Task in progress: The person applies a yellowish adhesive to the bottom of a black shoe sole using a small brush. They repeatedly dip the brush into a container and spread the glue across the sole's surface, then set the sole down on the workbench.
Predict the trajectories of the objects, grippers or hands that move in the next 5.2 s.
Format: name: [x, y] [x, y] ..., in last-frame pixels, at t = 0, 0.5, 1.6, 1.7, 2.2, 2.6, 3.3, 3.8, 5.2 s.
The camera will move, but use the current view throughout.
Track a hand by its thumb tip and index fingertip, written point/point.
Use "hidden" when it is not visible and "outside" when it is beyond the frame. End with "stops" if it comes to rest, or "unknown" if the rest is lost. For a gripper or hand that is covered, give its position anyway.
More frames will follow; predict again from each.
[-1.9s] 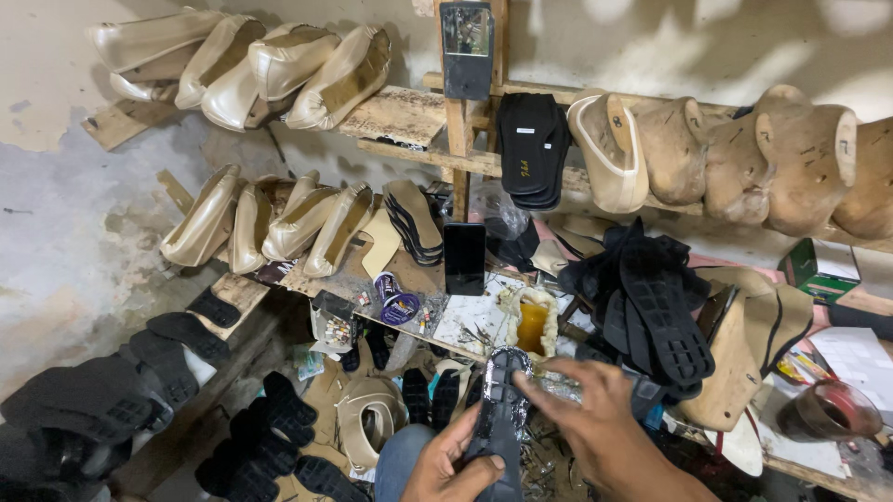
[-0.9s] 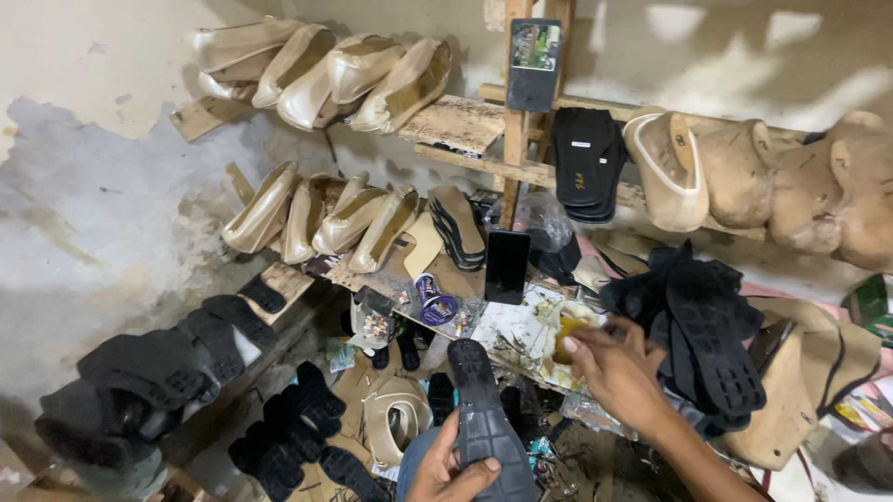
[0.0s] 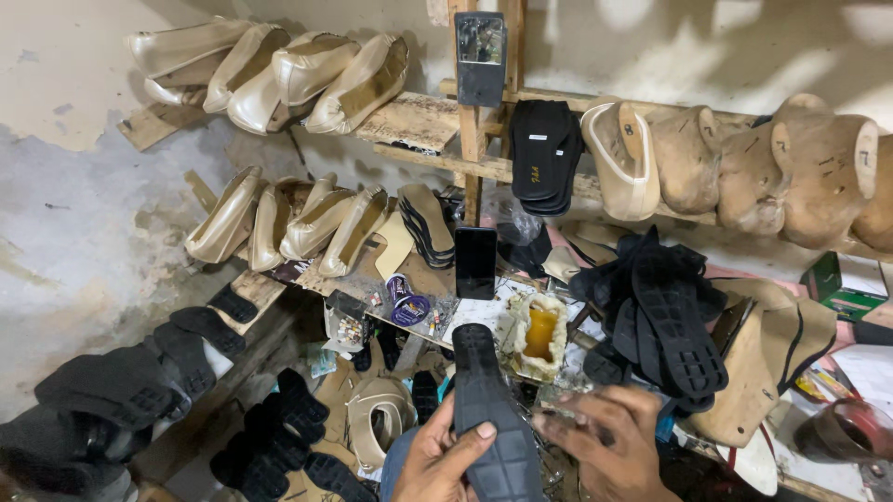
black rubber shoe sole: [490, 416] [483, 429] [452, 385] [453, 387] [434, 388] [442, 356] [484, 441] [511, 457] [467, 416]
left hand: [489, 437]/[484, 381] [483, 432]/[473, 379] [474, 410]/[423, 353] [470, 409]/[415, 355] [456, 399]/[397, 372] [420, 399]/[385, 351] [481, 420]/[483, 381] [507, 448]/[514, 401] [464, 426]/[446, 377]
right hand: [551, 420]/[528, 407] [554, 442]/[520, 428] [554, 446]/[521, 421] [543, 454]/[515, 422] [518, 456]/[502, 428] [535, 382]/[539, 353] [548, 420]/[512, 409] [559, 408]/[518, 392] [529, 398]/[509, 365]

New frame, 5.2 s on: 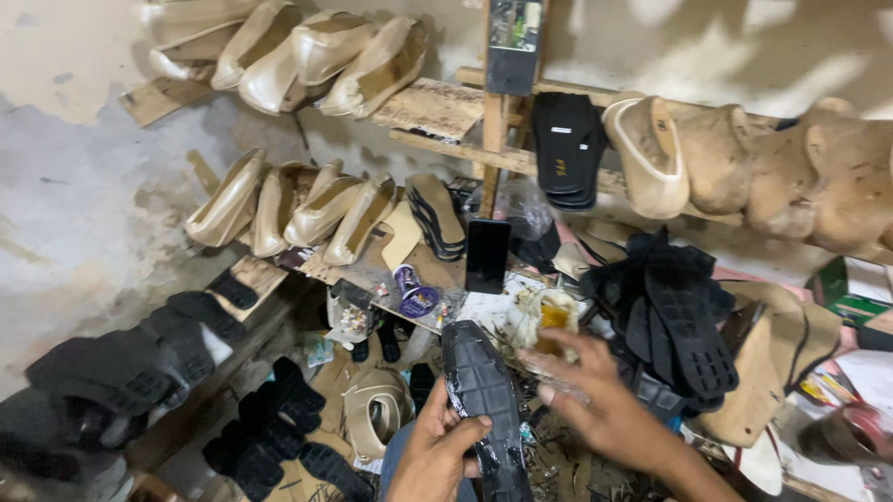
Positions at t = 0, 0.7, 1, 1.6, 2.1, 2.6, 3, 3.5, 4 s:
black rubber shoe sole: [486, 411] [518, 417] [533, 434] [493, 416] [486, 418] [487, 409] [515, 414] [490, 403] [512, 389]
left hand: [484, 421]/[463, 371] [520, 446]/[502, 364] [523, 469]/[513, 381] [465, 387]/[473, 370] [421, 386]/[475, 359] [416, 373]/[482, 346] [442, 373]/[513, 352] [416, 364]/[474, 337] [440, 372]/[514, 343]
right hand: [552, 395]/[531, 361] [591, 436]/[546, 417] [594, 409]/[537, 386] [545, 430]/[543, 371] [527, 352]/[548, 350] [553, 398]/[520, 382] [587, 415]/[499, 385] [528, 489]/[522, 408] [577, 415]/[530, 375]

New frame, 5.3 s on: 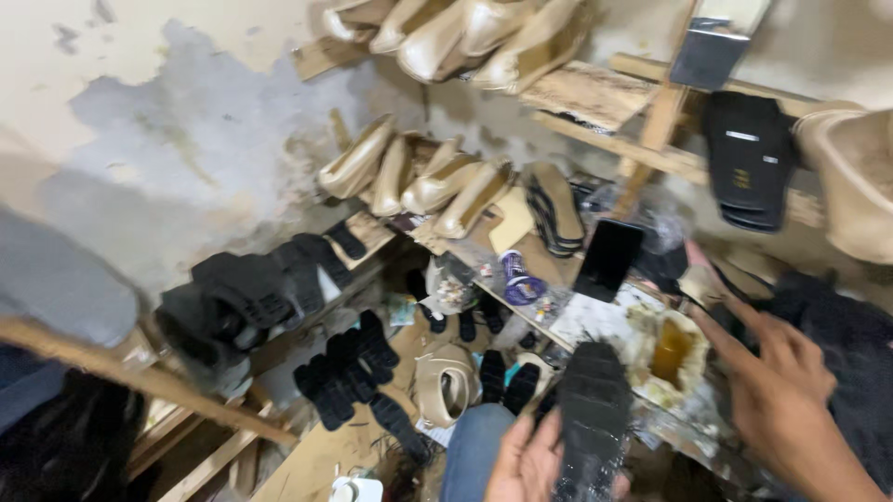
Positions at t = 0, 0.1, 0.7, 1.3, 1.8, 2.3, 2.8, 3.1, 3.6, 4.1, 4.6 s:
black rubber shoe sole: [592, 430] [548, 424] [389, 457] [333, 323] [307, 273] stops
black rubber shoe sole: [865, 383] [865, 383] [865, 383] [865, 383] [865, 383] [875, 403] [564, 421] [553, 402] [562, 432] [602, 444] [622, 449]
left hand: [524, 422]/[577, 405] [484, 407]/[527, 397] [346, 435]/[373, 424] [301, 305]/[314, 311] [375, 333]/[382, 328] [567, 390]/[575, 373] [565, 411]/[575, 386] [539, 403]/[560, 381] [562, 418]/[571, 396] [607, 432]/[618, 403] [629, 432]/[642, 410]
right hand: [743, 385]/[692, 327] [725, 399]/[693, 344] [709, 440]/[703, 400] [678, 450]/[681, 413] [809, 447]/[885, 416] [862, 474]/outside [658, 387]/[686, 351] [668, 351]/[676, 354] [682, 365]/[686, 373] [684, 491]/[655, 439] [696, 499]/[668, 454]

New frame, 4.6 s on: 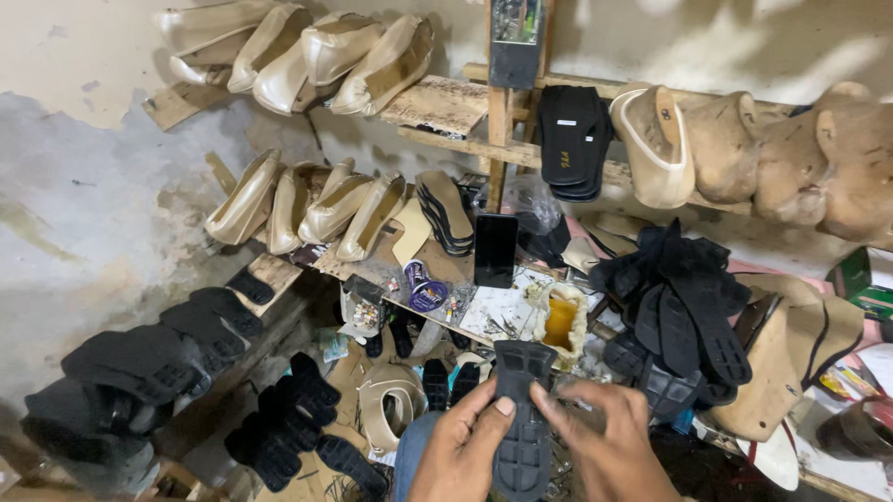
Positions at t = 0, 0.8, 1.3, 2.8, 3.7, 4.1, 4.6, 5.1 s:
black rubber shoe sole: [522, 418] [491, 375] [523, 363] [481, 411] [524, 412] [525, 417] [496, 407] [513, 396]
left hand: [506, 401]/[520, 378] [508, 392]/[461, 351] [518, 418]/[493, 353] [491, 448]/[481, 387] [520, 453]/[511, 377] [518, 455]/[509, 378] [499, 433]/[483, 377] [510, 439]/[505, 376]
right hand: [577, 442]/[545, 411] [573, 454]/[555, 434] [591, 449]/[572, 418] [537, 325]/[552, 331] [602, 395]/[561, 373] [594, 399]/[552, 385] [535, 346]/[559, 340] [568, 386]/[541, 353]

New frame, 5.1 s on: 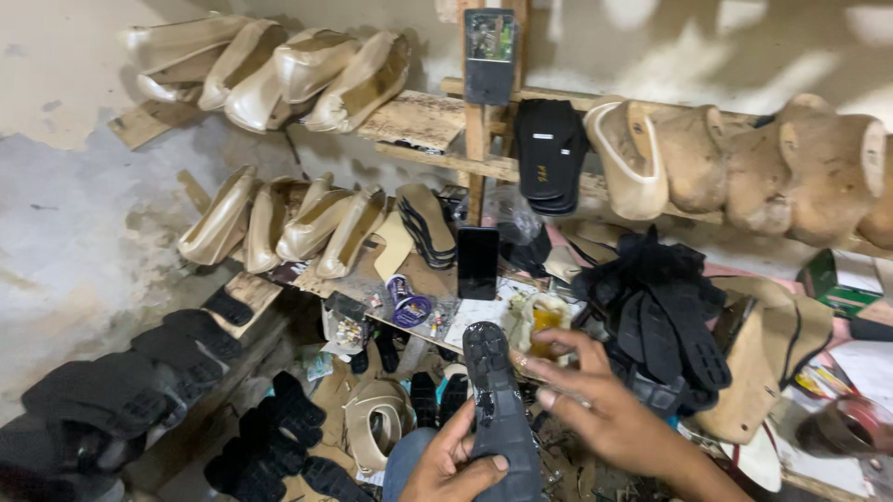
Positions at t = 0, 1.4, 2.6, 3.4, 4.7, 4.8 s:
black rubber shoe sole: [500, 414] [496, 420] [463, 391] [459, 354] [487, 408] [481, 414]
left hand: [497, 460]/[491, 394] [502, 444]/[481, 373] [487, 413]/[424, 361] [443, 391]/[411, 341] [483, 411]/[468, 374] [476, 417]/[456, 378]
right hand: [554, 404]/[526, 371] [570, 446]/[540, 428] [554, 460]/[534, 436] [545, 387]/[550, 357] [523, 389]/[533, 334] [526, 367]/[539, 335]

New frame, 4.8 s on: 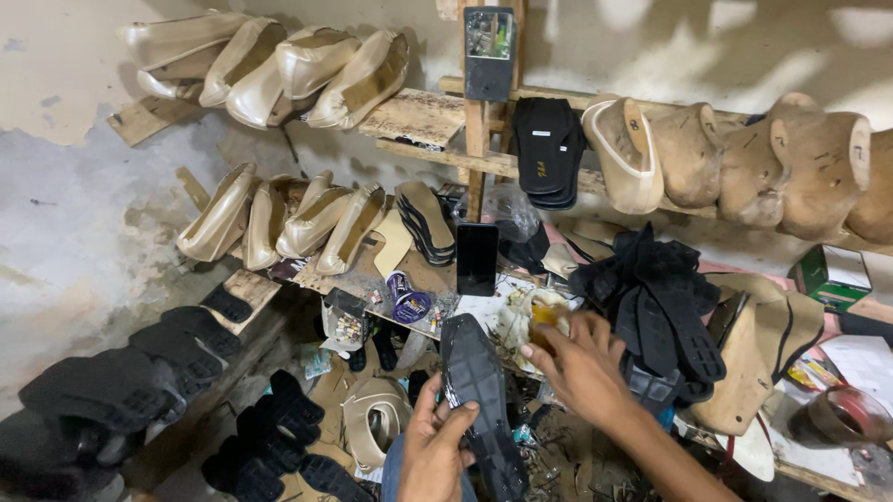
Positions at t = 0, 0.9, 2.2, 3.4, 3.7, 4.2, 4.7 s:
black rubber shoe sole: [481, 404] [500, 415] [465, 403] [503, 401] [510, 411] [503, 416] [494, 415]
left hand: [477, 406]/[456, 369] [489, 427]/[474, 360] [415, 371]/[458, 354] [428, 387]/[503, 360] [429, 384]/[506, 359] [423, 380]/[507, 352] [411, 375]/[488, 349]
right hand: [526, 357]/[538, 327] [579, 429]/[528, 411] [531, 427]/[537, 367] [588, 374]/[555, 339] [574, 396]/[511, 374] [560, 414]/[491, 409] [554, 469]/[484, 461]

